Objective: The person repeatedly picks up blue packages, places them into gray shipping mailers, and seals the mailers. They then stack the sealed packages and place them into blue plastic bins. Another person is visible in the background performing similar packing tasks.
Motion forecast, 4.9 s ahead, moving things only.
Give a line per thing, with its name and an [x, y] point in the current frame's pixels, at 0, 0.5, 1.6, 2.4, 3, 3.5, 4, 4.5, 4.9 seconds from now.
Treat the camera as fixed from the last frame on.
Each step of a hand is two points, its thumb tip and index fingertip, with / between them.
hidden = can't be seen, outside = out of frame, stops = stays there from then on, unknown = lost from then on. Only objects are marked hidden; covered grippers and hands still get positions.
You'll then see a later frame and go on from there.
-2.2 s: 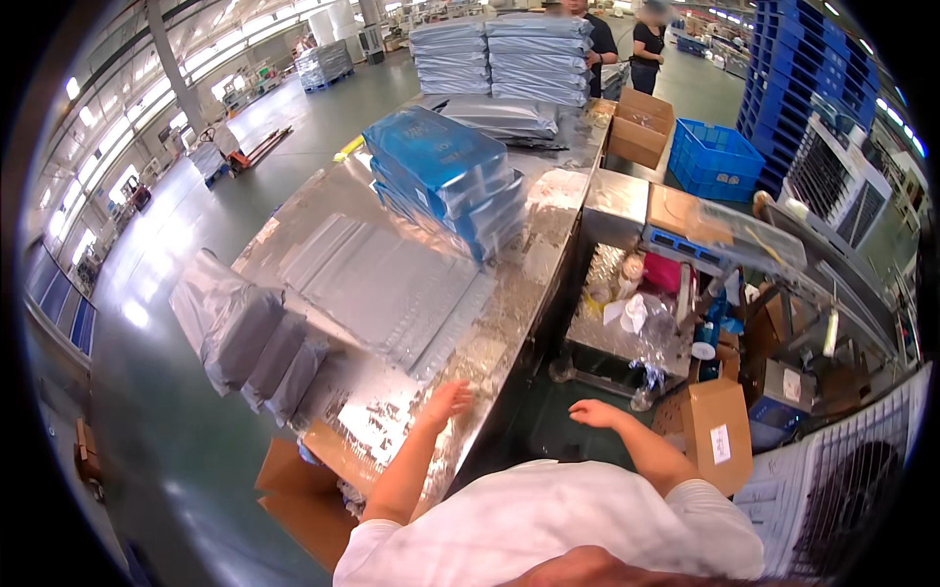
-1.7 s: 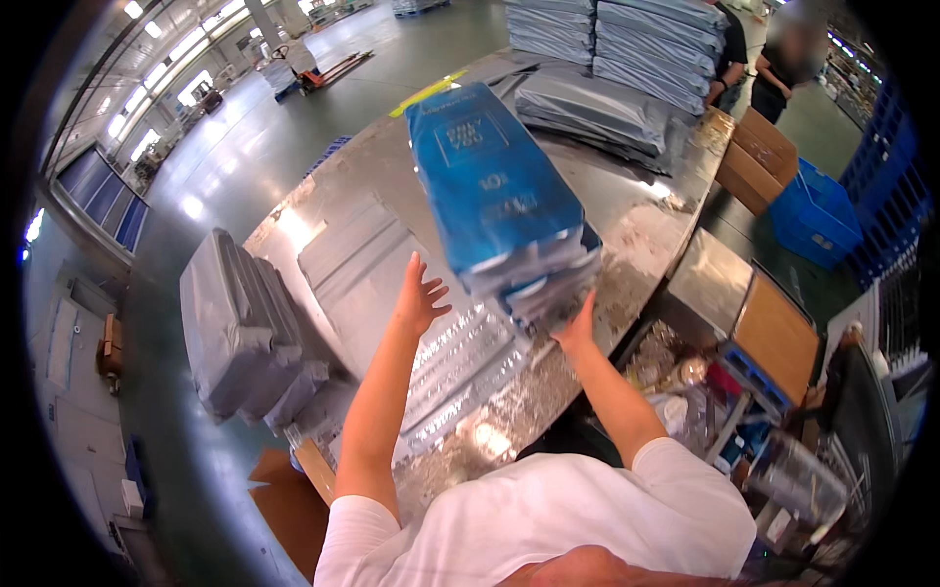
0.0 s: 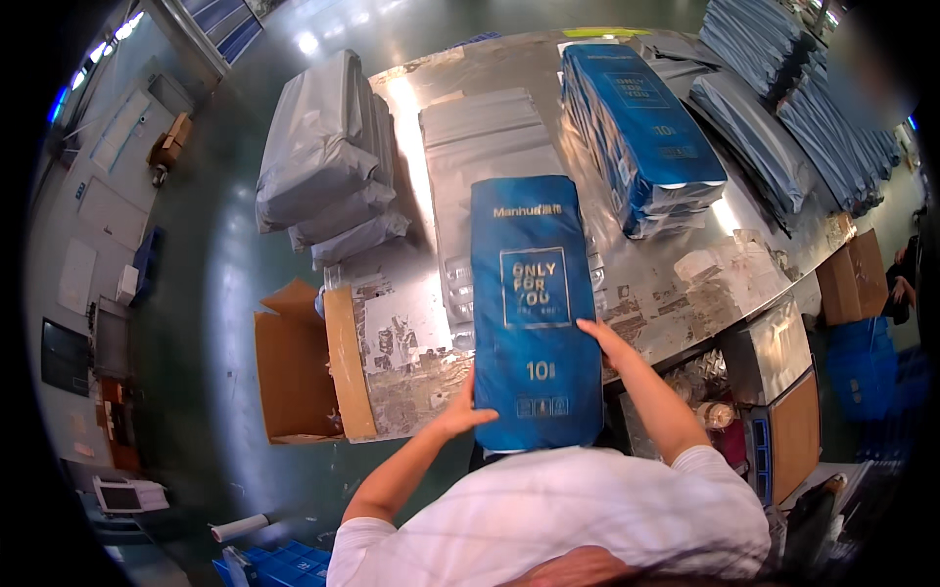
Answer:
blue tissue package: [535, 313] [534, 361] [534, 361] hidden hidden hidden hidden hidden hidden
gray shipping mailer: [491, 154] [490, 201] [510, 268] [505, 261] [512, 262] [517, 270] [508, 233] [505, 221] [500, 217]
left hand: [496, 414]/[478, 362] [452, 297]/[456, 293] [471, 399]/[463, 400] [474, 407]/[470, 417] [481, 404]/[483, 412] [447, 407]/[452, 403] [447, 343]/[450, 344] [455, 308]/[457, 321] [455, 275]/[470, 281]
right hand: [578, 321]/[577, 308] [600, 312]/[594, 304] [593, 373]/[597, 371] [564, 403]/[570, 399] [503, 402]/[503, 394] [647, 454]/[648, 448] [606, 310]/[608, 310] [575, 283]/[578, 288] [565, 248]/[552, 260]

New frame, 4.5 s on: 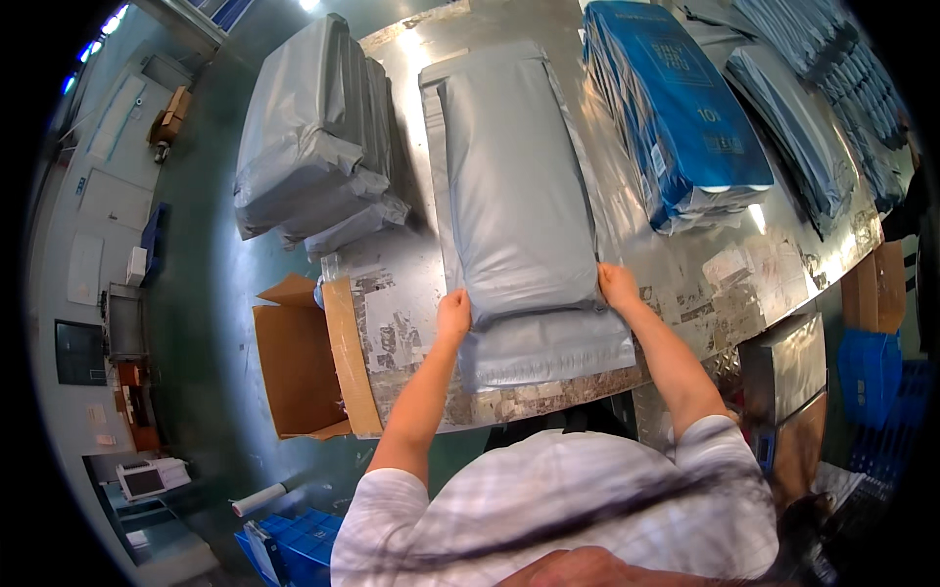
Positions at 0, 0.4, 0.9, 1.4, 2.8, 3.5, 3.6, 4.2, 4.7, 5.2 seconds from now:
blue tissue package: [681, 103] [681, 103] [681, 103] [681, 103] [638, 112] [540, 326] [546, 339] [523, 368] stops
gray shipping mailer: [520, 188] [514, 183] [397, 98] [253, 124] stops
gray shipping mailer: hidden hidden [522, 239] [522, 239] [522, 239] [522, 239] [491, 160] [505, 182] [504, 183] [505, 171]
left hand: [463, 289]/[465, 303] [462, 255]/[480, 257] [297, 179]/[294, 146] [214, 161]/[214, 159] [583, 137]/[582, 137] [465, 353]/[466, 347] [456, 306]/[459, 290] [451, 253]/[452, 253] [445, 258]/[443, 254] [448, 243]/[447, 240]
right hand: [597, 266]/[601, 271] [588, 228]/[573, 237] [474, 145]/[470, 125] [399, 253]/[389, 228] [705, 169]/[679, 163] [593, 407]/[599, 365] [589, 430]/[596, 384] [579, 268]/[572, 244] [581, 242]/[579, 220] [588, 231]/[584, 222]

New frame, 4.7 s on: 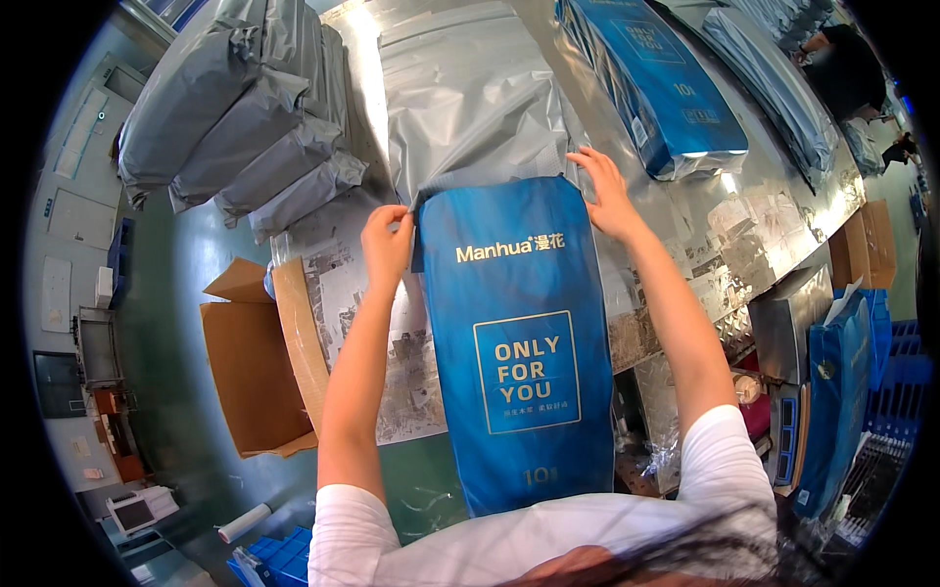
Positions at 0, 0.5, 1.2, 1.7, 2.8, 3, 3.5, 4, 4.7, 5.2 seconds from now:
gray shipping mailer: [482, 129] [481, 118] [507, 178] [519, 208] [526, 195] [511, 178] [504, 144] [501, 135] [515, 122] outside
left hand: [413, 220]/[411, 216] [416, 202]/[415, 199] [454, 356]/[447, 357] [462, 380]/[458, 381] [435, 392]/[441, 378] [442, 363]/[466, 356] [418, 254]/[420, 280] [437, 236]/[409, 211] [443, 199]/[453, 187] [105, 80]/[125, 35]
right hand: [576, 192]/[574, 165] [583, 181]/[577, 170] [607, 332]/[613, 332] [632, 344]/[637, 341] [668, 424]/[665, 411] [655, 333]/[635, 320] [624, 222]/[627, 241] [593, 203]/[617, 177] [593, 187]/[564, 199] outside

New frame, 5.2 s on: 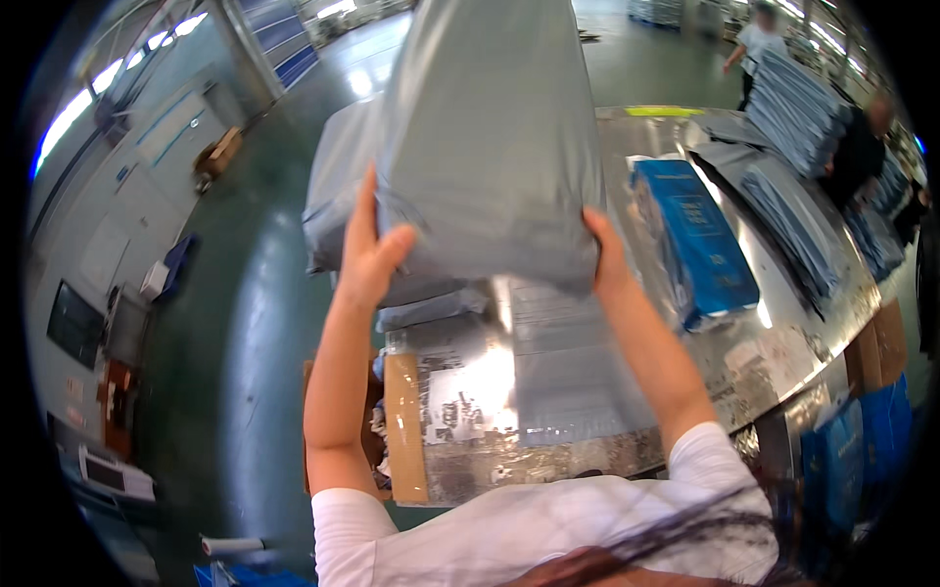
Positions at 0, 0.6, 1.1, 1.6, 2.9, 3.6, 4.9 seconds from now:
blue tissue package: [695, 239] [695, 239] [695, 239] [689, 247] [601, 394] [583, 411] hidden
gray shipping mailer: [492, 147] [356, 149] stops
gray shipping mailer: [576, 360] [576, 360] [577, 372] [569, 337] [570, 248] [573, 252] [596, 306]
left hand: [402, 219]/[380, 165] [416, 240]/[407, 226] [559, 317]/[564, 300] [638, 301]/[639, 313] [560, 493]/[551, 444] [519, 310]/[517, 314] [535, 435]/[529, 448]
right hand: [586, 212]/[548, 212] [531, 267]/[520, 251] [658, 433]/[655, 430] [748, 291]/[743, 291] [656, 439]/[648, 407] [634, 304]/[632, 298] [671, 448]/[680, 454]

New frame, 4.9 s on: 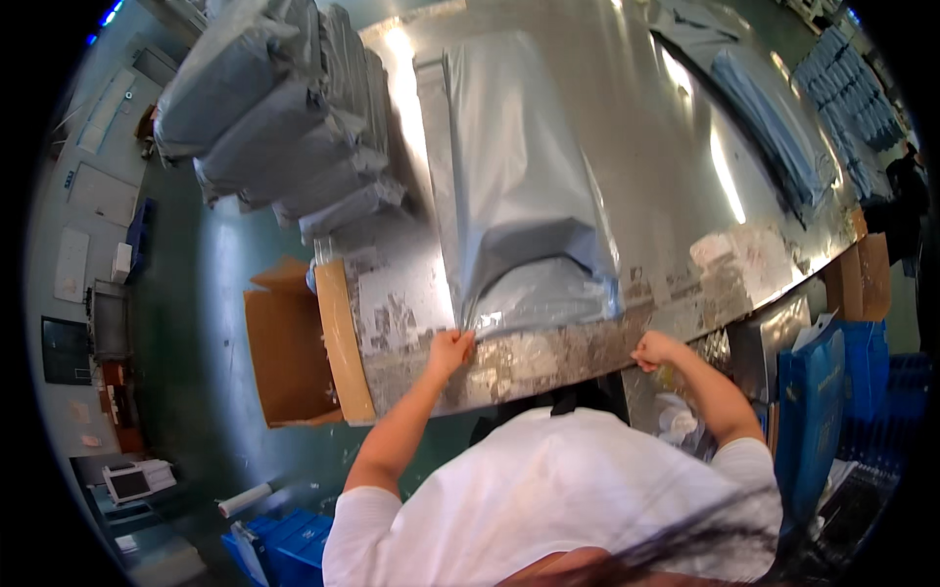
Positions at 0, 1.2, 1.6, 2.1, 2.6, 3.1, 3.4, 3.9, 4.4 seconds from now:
gray shipping mailer: [521, 183] [518, 196] [526, 175] [518, 181] [530, 179] [296, 5] [180, 13] hidden hidden
left hand: [473, 332]/[469, 348] [456, 341]/[462, 343] [459, 297]/[473, 291] [441, 291]/[442, 313] [468, 242]/[471, 235] [170, 136]/[171, 77] [86, 105]/[112, 76] [507, 234]/[496, 200] [514, 238]/[515, 207]
right hand: [629, 348]/[639, 356] [613, 381]/[613, 377] [618, 282]/[606, 274] [596, 277]/[605, 298] [591, 233]/[568, 240] [463, 6]/[429, 12] outside [612, 279]/[615, 264] [775, 307]/[773, 295]

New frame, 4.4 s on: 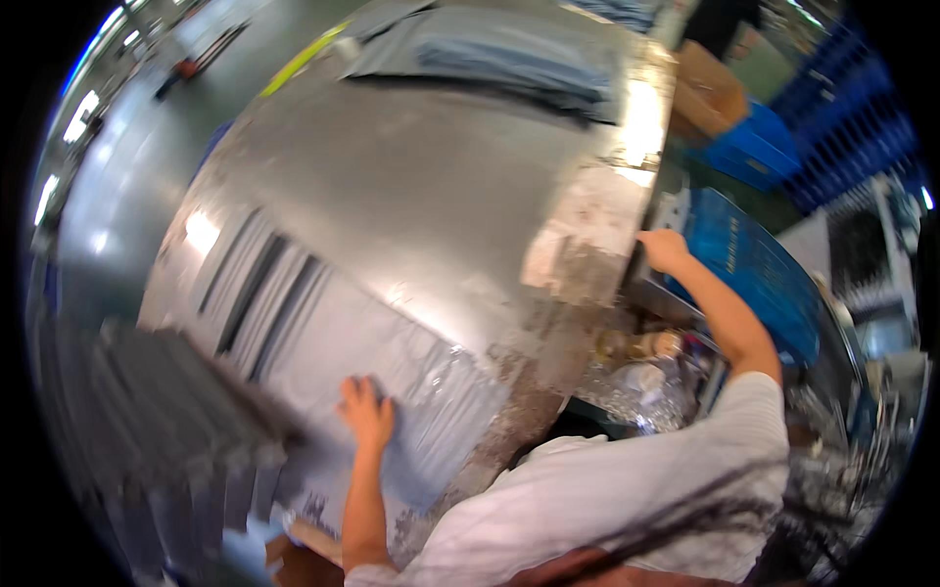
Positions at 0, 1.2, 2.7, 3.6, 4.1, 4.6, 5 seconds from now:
blue tissue package: [749, 271] [408, 197] [403, 177] [411, 178] [398, 183] [413, 220] [425, 226]
left hand: [383, 400]/[361, 378] [361, 293]/[363, 271] [389, 297]/[389, 295] [367, 306]/[375, 309] [365, 304]/[372, 312] [374, 301]/[388, 298] [417, 300]/[387, 271]
right hand: [651, 246]/[640, 235] [512, 215]/[496, 182] [528, 186]/[523, 193] [510, 246]/[514, 241] [517, 251]/[520, 245] [528, 173]/[511, 176] [494, 220]/[473, 216]

